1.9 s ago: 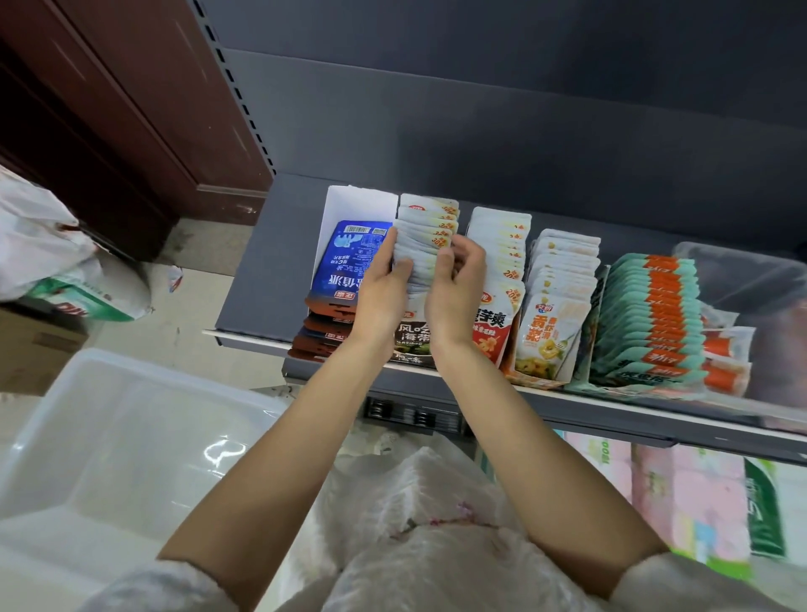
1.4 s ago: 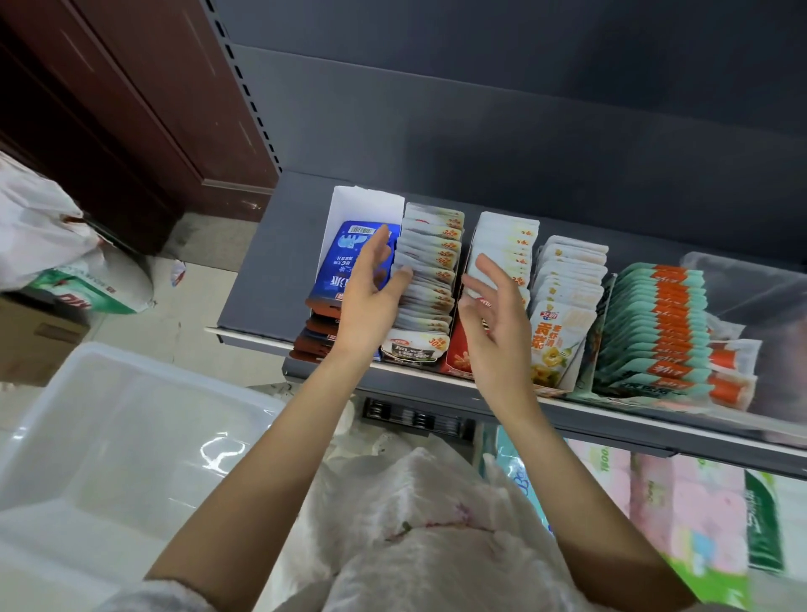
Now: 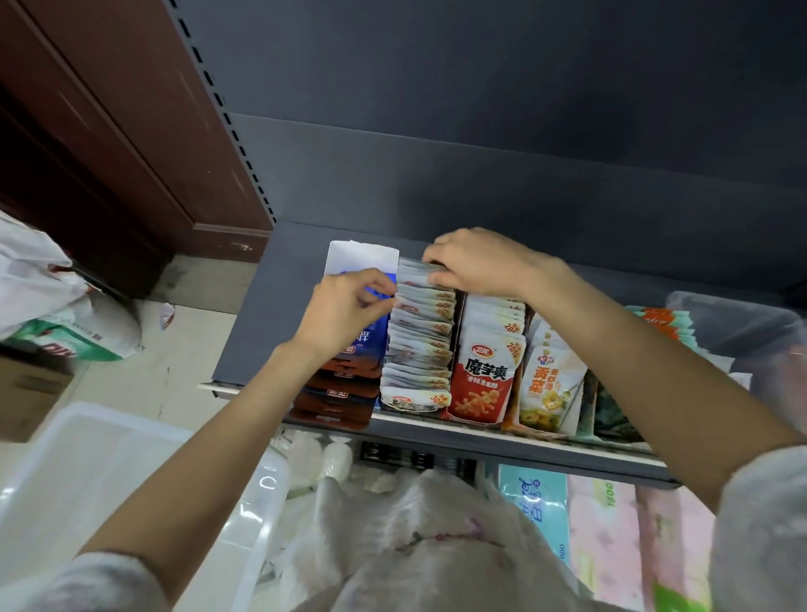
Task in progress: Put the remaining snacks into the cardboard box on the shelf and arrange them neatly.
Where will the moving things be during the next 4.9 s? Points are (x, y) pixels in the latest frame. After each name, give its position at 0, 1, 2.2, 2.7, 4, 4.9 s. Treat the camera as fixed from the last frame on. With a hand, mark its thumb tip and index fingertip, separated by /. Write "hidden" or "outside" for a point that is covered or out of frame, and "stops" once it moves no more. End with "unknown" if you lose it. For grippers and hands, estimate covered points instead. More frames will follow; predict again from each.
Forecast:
left hand: (397, 300)/(393, 292) (406, 285)/(396, 287) (402, 324)/(402, 308) (403, 313)/(398, 295) (406, 397)/(400, 377) (425, 374)/(398, 311)
right hand: (424, 274)/(428, 263) (429, 250)/(423, 226) (440, 330)/(440, 307) (468, 329)/(468, 283) (445, 367)/(434, 358) (420, 411)/(451, 351)

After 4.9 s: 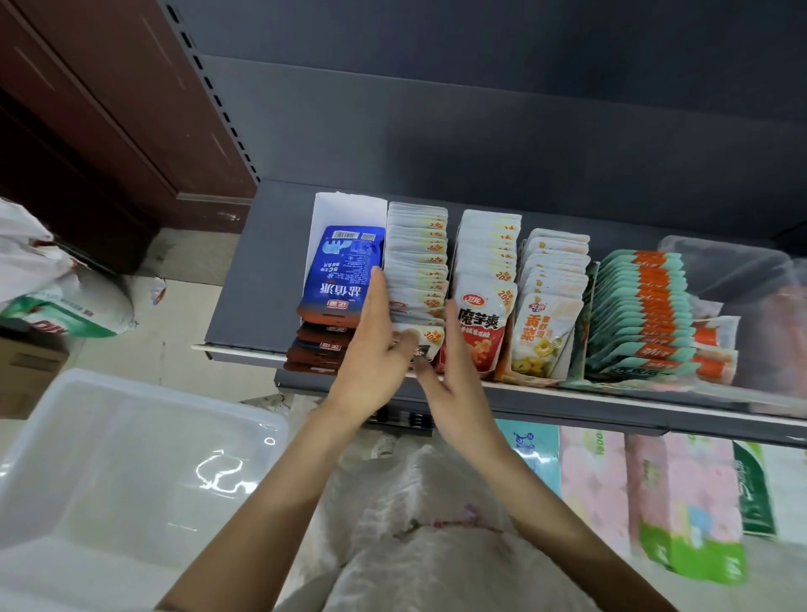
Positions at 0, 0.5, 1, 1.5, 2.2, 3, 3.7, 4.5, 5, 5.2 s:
bunch of white and black snack packets: (415, 283) (414, 285) (419, 284) (422, 284) (417, 293) (403, 304) stops
bunch of blue snack packets with orange tops: (335, 298) (335, 298) (335, 298) (335, 298) (335, 298) (329, 314) (326, 301) (339, 294) (325, 297) (324, 298)
left hand: (416, 324)/(387, 261) (403, 294)/(383, 255) (415, 283)/(402, 243) (421, 265)/(399, 225) (445, 245)/(437, 200) (235, 337)/(241, 339) (313, 337)/(312, 301) (316, 313)/(337, 288) (322, 262)/(319, 255) (312, 318)/(311, 259)
right hand: (413, 360)/(442, 299) (411, 335)/(446, 286) (416, 335)/(453, 280) (413, 316)/(449, 271) (427, 314)/(444, 275) (339, 331)/(336, 298) (343, 235)/(332, 222) (369, 238)/(319, 213) (341, 274)/(328, 235) (350, 256)/(322, 226)

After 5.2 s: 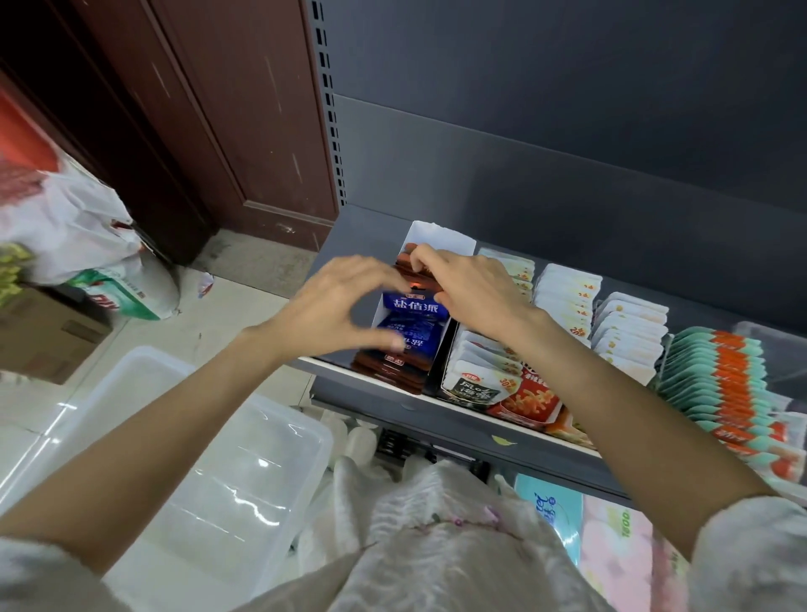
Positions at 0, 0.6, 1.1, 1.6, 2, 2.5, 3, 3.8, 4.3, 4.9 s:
bunch of blue snack packets with orange tops: (407, 322) (412, 302) (431, 295) (423, 299) (428, 298) (421, 299) stops
left hand: (404, 339)/(406, 285) (392, 292)/(405, 264) (466, 311)/(414, 242) (430, 290)/(401, 235) (459, 315)/(407, 235) (402, 313)/(371, 253) (407, 320)/(388, 270) (409, 289)/(394, 276) (400, 285)/(398, 282) (407, 296)/(390, 277)
right hand: (435, 288)/(416, 256) (444, 261)/(420, 205) (465, 248)/(456, 215) (464, 258)/(468, 250) (450, 260)/(449, 258) (423, 295)/(437, 275) (431, 287)/(428, 280) (431, 267)/(436, 257) (415, 277)/(429, 267) (421, 270)/(424, 254)

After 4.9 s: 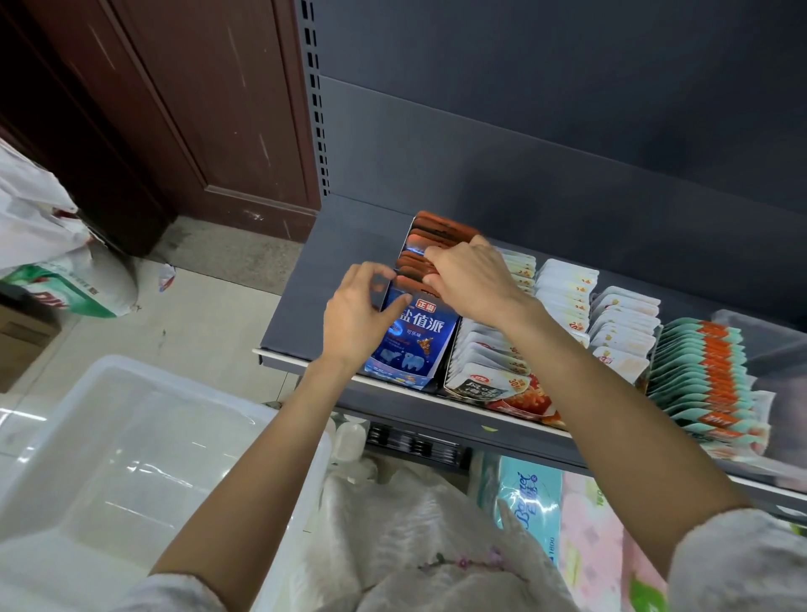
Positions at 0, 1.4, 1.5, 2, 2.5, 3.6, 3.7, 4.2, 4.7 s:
bunch of blue snack packets with orange tops: (421, 299) (422, 297) (423, 297) (433, 297) (437, 297) (422, 299) stops
left hand: (408, 295)/(389, 276) (411, 294)/(387, 260) (414, 299)/(384, 246) (456, 294)/(420, 229) (446, 260)/(433, 226) (413, 326)/(385, 281) (415, 321)/(384, 276) (427, 301)/(386, 244) (388, 317)/(393, 294)
right hand: (423, 268)/(425, 251) (441, 277)/(446, 260) (445, 286)/(446, 265) (496, 249)/(487, 238) (473, 268)/(474, 249) (434, 277)/(448, 241) (443, 256)/(452, 219) (455, 244)/(455, 209) (443, 289)/(448, 278)

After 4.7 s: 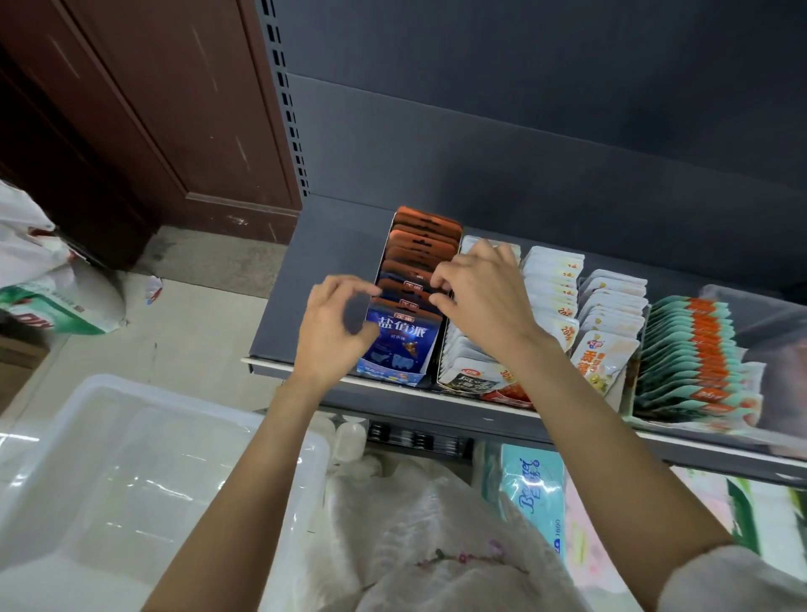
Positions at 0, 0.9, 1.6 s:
left hand: (375, 317)/(379, 293) (394, 298)/(365, 252) (403, 299)/(382, 251)
right hand: (428, 285)/(433, 274) (445, 261)/(446, 254) (425, 247)/(430, 247)

